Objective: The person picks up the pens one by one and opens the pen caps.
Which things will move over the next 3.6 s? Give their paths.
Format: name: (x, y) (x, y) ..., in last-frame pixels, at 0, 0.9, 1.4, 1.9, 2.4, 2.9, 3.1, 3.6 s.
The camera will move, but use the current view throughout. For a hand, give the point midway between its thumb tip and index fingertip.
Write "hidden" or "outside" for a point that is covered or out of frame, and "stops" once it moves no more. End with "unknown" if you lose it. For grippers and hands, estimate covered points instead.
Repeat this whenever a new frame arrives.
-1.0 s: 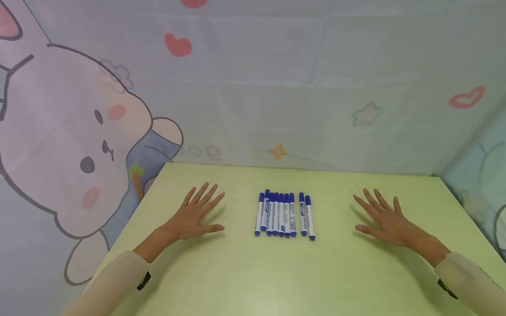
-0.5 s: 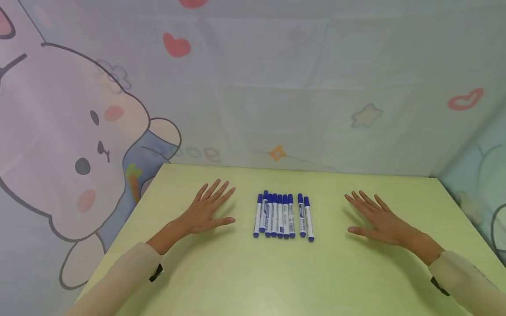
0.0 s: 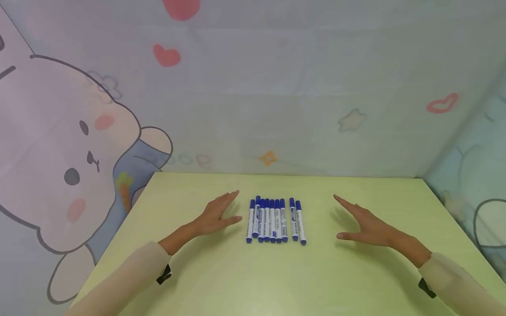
white marker with blue end: (251, 222) (251, 222) (248, 219) (243, 220) (241, 210) (249, 215) (255, 218) (266, 225)
blue marker cap: (252, 204) (254, 203) (254, 201) (251, 204) (251, 203) (262, 211) (269, 215) (282, 223)
left hand: (238, 201) (253, 209) (249, 208) (244, 212) (239, 209) (246, 214) (252, 217) (262, 222)
right hand: (329, 212) (321, 208) (320, 209) (319, 210) (318, 209) (314, 207) (312, 208) (305, 211)

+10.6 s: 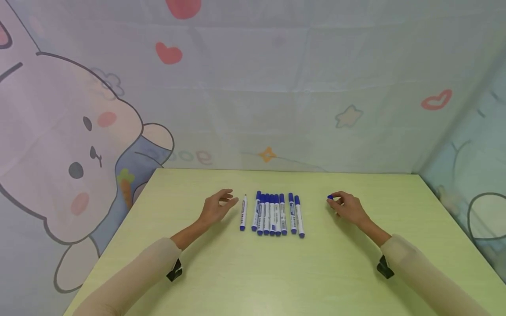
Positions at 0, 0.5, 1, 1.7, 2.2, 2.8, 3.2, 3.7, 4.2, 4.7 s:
white marker with blue end: (244, 213) (244, 213) (244, 213) (244, 213) (244, 213) (244, 213) (251, 212) (249, 210) (233, 212) (225, 213)
left hand: (234, 193) (235, 196) (239, 200) (241, 200) (241, 200) (246, 201) (252, 202) (246, 204) (231, 204) (224, 207)
right hand: (323, 196) (323, 198) (323, 198) (326, 199) (329, 203) (321, 207) (316, 209) stops

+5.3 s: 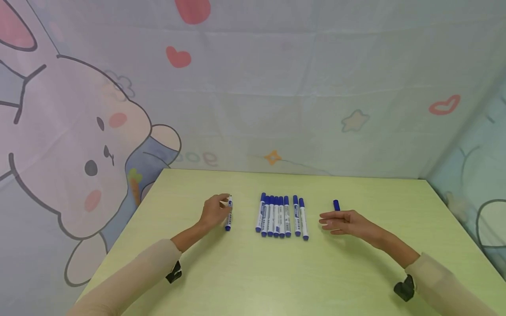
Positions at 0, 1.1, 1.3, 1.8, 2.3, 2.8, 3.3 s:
white marker with blue end: (229, 214) (239, 200) stops
white marker with blue end: (261, 213) (257, 210) (257, 210) (257, 210) (258, 207) (263, 208) (272, 219)
blue marker cap: (263, 197) (260, 196) (260, 196) (262, 197) (264, 191) (274, 193) (290, 208)
left hand: (230, 199) (257, 205) (256, 206) (256, 206) (255, 203) (259, 202) (266, 213)
right hand: (319, 216) (317, 216) (317, 216) (319, 217) (318, 217) (314, 216) (306, 214)

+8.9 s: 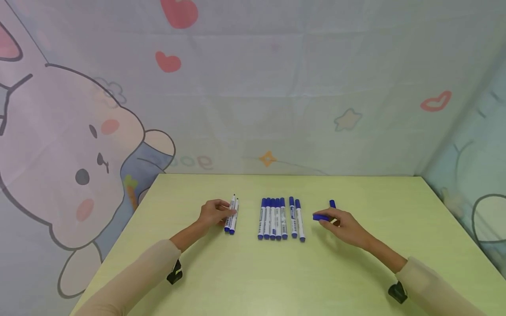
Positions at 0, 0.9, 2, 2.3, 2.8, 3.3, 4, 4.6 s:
blue marker cap: (321, 217) (323, 215) (339, 198) (341, 197) (339, 202) stops
left hand: (232, 206) (231, 208) (232, 197) (242, 200) (253, 213) (256, 215) stops
right hand: (311, 216) (315, 213) (331, 198) (333, 196) (332, 200) (331, 200) (337, 200) (320, 208)

